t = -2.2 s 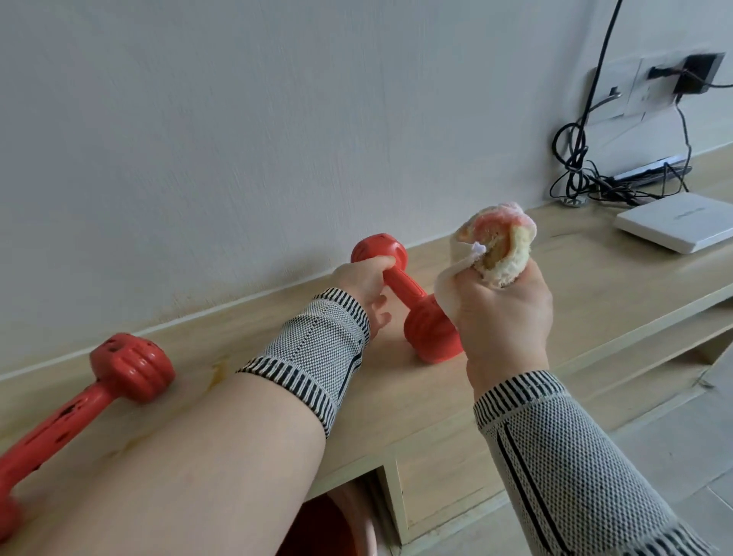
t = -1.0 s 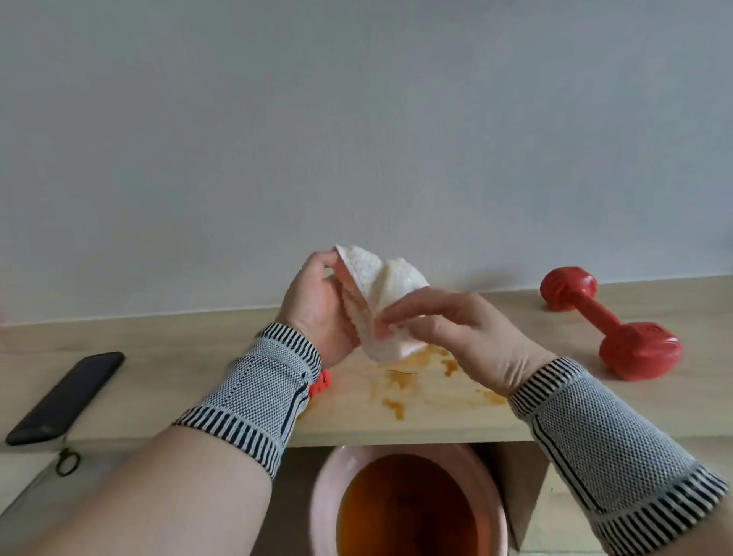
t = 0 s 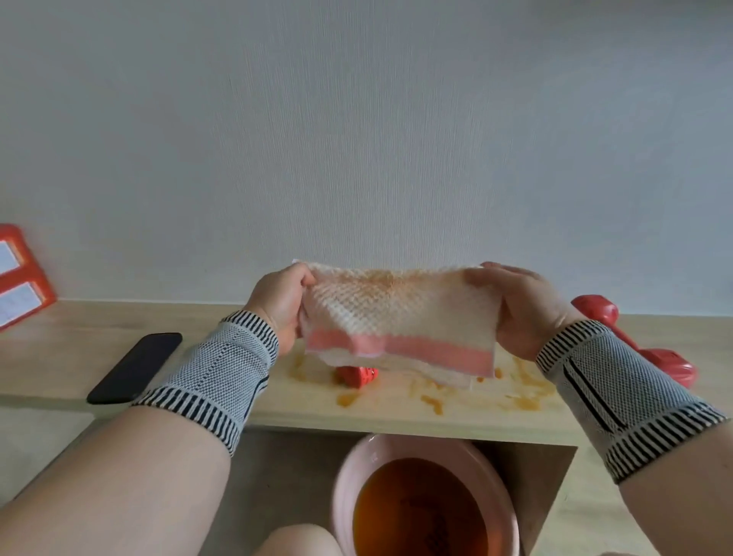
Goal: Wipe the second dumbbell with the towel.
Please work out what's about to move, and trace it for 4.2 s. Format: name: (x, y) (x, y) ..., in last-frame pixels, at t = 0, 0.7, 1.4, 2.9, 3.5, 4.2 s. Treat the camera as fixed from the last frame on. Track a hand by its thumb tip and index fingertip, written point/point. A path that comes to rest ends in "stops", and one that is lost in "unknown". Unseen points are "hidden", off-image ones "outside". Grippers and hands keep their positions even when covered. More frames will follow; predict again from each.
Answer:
white towel with pink stripe: (401, 321) (419, 335) (450, 347) (393, 320) (398, 324) (374, 338)
red dumbbell with brown stains: (357, 371) (357, 371) (357, 371) (386, 343) (388, 345) (396, 346)
left hand: (312, 285)/(322, 284) (386, 282)/(408, 303) (413, 325)/(390, 303) (375, 375)/(339, 337) stops
right hand: (462, 272)/(465, 281) (417, 276)/(408, 285) (452, 319)/(444, 325) (405, 347)/(382, 323) (419, 355)/(390, 318) (396, 369)/(366, 336)

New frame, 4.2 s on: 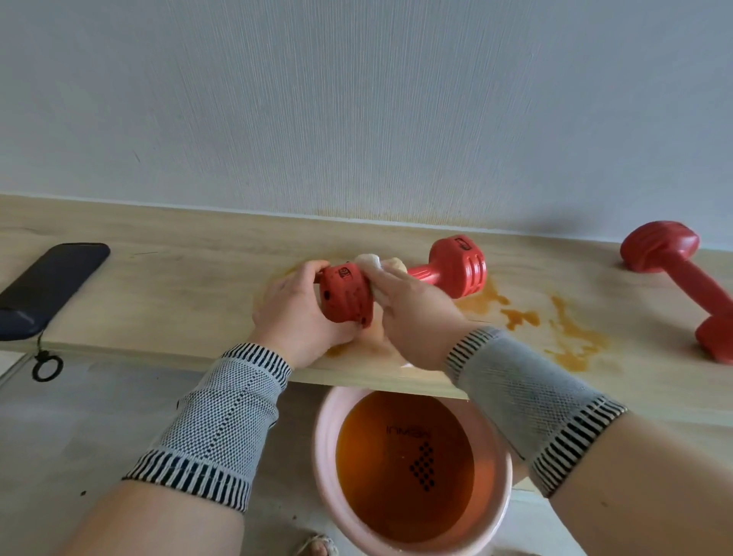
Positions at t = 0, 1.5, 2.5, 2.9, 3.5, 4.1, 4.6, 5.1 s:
white towel with pink stripe: (376, 267) (396, 260) (383, 260) (418, 250) (413, 253) (381, 275) (411, 256) (373, 268)
left hand: (374, 326)/(330, 263) (355, 298)/(333, 264) (363, 333)/(339, 262) (367, 327)/(339, 264) (368, 324)/(340, 265) (366, 345)/(330, 270) (352, 310)/(341, 299) (363, 322)/(325, 260)
right hand: (405, 310)/(365, 264) (432, 309)/(392, 254) (421, 302)/(379, 253) (445, 301)/(407, 243) (435, 302)/(396, 245) (399, 327)/(362, 268) (442, 302)/(401, 247) (393, 316)/(358, 260)

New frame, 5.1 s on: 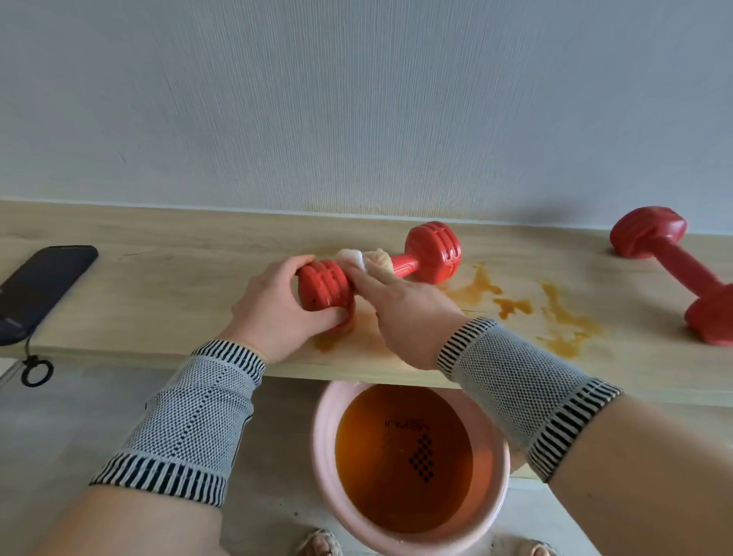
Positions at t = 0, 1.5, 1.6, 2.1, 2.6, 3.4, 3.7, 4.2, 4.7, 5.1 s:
white towel with pink stripe: (364, 261) (384, 313) (393, 313) (489, 296) (492, 319) (611, 322) (574, 292) (564, 284) (418, 308) (433, 290)
red dumbbell with brown stains: (385, 269) (377, 267) (379, 268) (391, 283) (408, 302) (406, 294) (401, 291) (375, 233) (389, 247) (384, 247)
left hand: (355, 315)/(315, 255) (340, 291)/(308, 263) (347, 302)/(308, 257) (339, 325)/(321, 273) (411, 300)/(391, 303) (419, 302)/(423, 309) (400, 264)/(404, 283) (390, 215)/(386, 215) (421, 228)/(413, 250) (415, 229)/(407, 248)
right hand: (385, 309)/(349, 254) (379, 300)/(365, 296) (386, 297)/(372, 290) (492, 288)/(488, 284) (504, 295)/(467, 267) (609, 285)/(593, 291) (574, 264)/(554, 268) (563, 241)/(560, 224) (436, 303)/(402, 297) (419, 289)/(415, 279)

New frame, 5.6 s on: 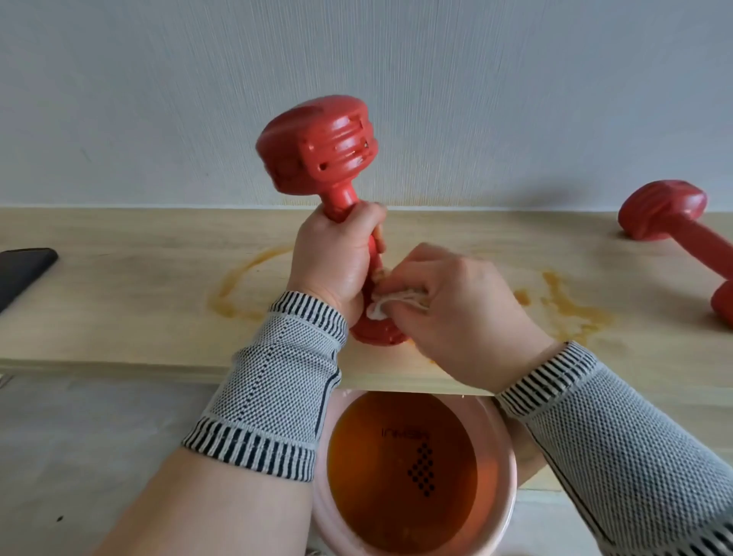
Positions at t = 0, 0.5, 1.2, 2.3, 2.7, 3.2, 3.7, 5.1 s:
white towel with pink stripe: (395, 302) (483, 293) (453, 311) (462, 330) (435, 321) (432, 243) (472, 286) (448, 227)
red dumbbell with brown stains: (352, 227) (346, 218) (322, 209) (321, 208) (323, 209) (312, 213) (304, 218) (287, 207)
left hand: (385, 215)/(378, 231) (378, 190)/(367, 206) (328, 143)/(334, 174) (338, 155)/(332, 178) (316, 135)/(330, 163) (332, 149)/(330, 191) (307, 160)/(297, 184) (293, 170)/(311, 149)
right hand: (380, 304)/(366, 296) (446, 236)/(448, 240) (438, 249)/(424, 259) (433, 240)/(391, 301) (423, 262)/(404, 260) (433, 237)/(413, 221) (451, 244)/(439, 238) (448, 212)/(431, 196)

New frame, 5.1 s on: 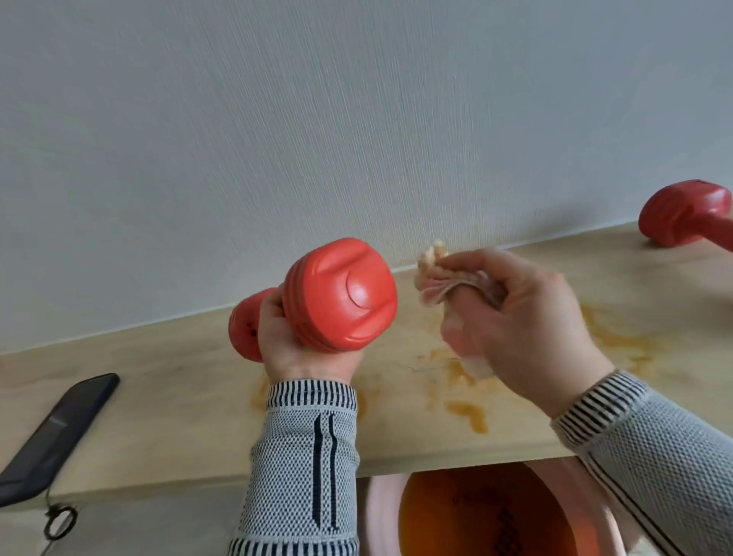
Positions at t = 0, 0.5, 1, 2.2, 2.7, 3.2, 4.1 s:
white towel with pink stripe: (452, 298) (424, 291) (448, 335) (478, 360) (464, 383) (473, 382) (462, 370)
red dumbbell with brown stains: (300, 310) (307, 313) (313, 316) (309, 314) (304, 311) (302, 310) (319, 311)
right hand: (449, 282)/(428, 274) (438, 283)/(402, 261) (426, 301)/(407, 289) (428, 312)/(441, 319) (418, 312)/(415, 354) (421, 334)/(418, 357) (418, 302)/(417, 345)

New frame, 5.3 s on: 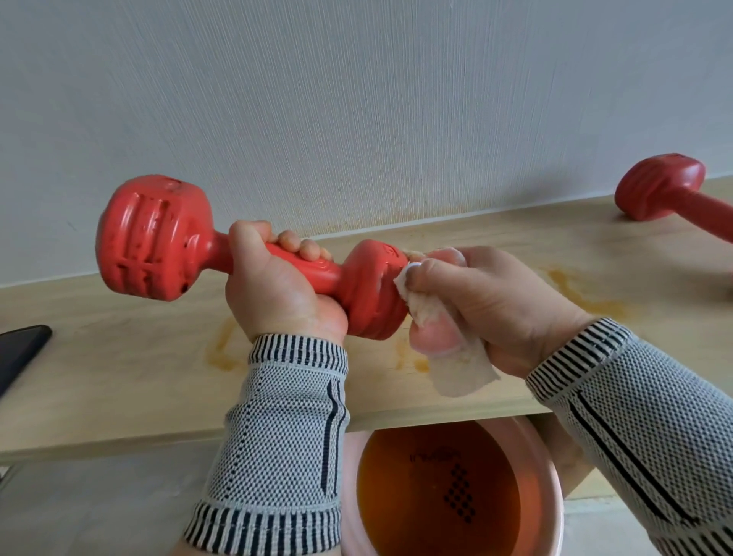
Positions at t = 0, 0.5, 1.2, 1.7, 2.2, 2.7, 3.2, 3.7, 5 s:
white towel with pink stripe: (441, 329) (437, 328) (426, 333) (425, 338) (434, 332) (438, 312) (448, 316) (424, 325) (437, 318)
red dumbbell with brown stains: (275, 265) (276, 262) (286, 253) (281, 257) (273, 265) (287, 242) (312, 230) (294, 236) (294, 251)
left hand: (275, 222)/(275, 242) (261, 217)/(276, 242) (290, 211)/(292, 225) (287, 218)/(286, 234) (277, 223)/(276, 243) (294, 204)/(292, 212) (324, 191)/(324, 205) (292, 194)/(296, 210) (292, 205)/(300, 220)
right hand: (399, 275)/(413, 290) (399, 271)/(418, 293) (388, 284)/(405, 296) (383, 307)/(394, 294) (395, 290)/(411, 292) (410, 243)/(414, 270) (416, 246)/(410, 274) (385, 287)/(397, 267) (404, 274)/(411, 266)

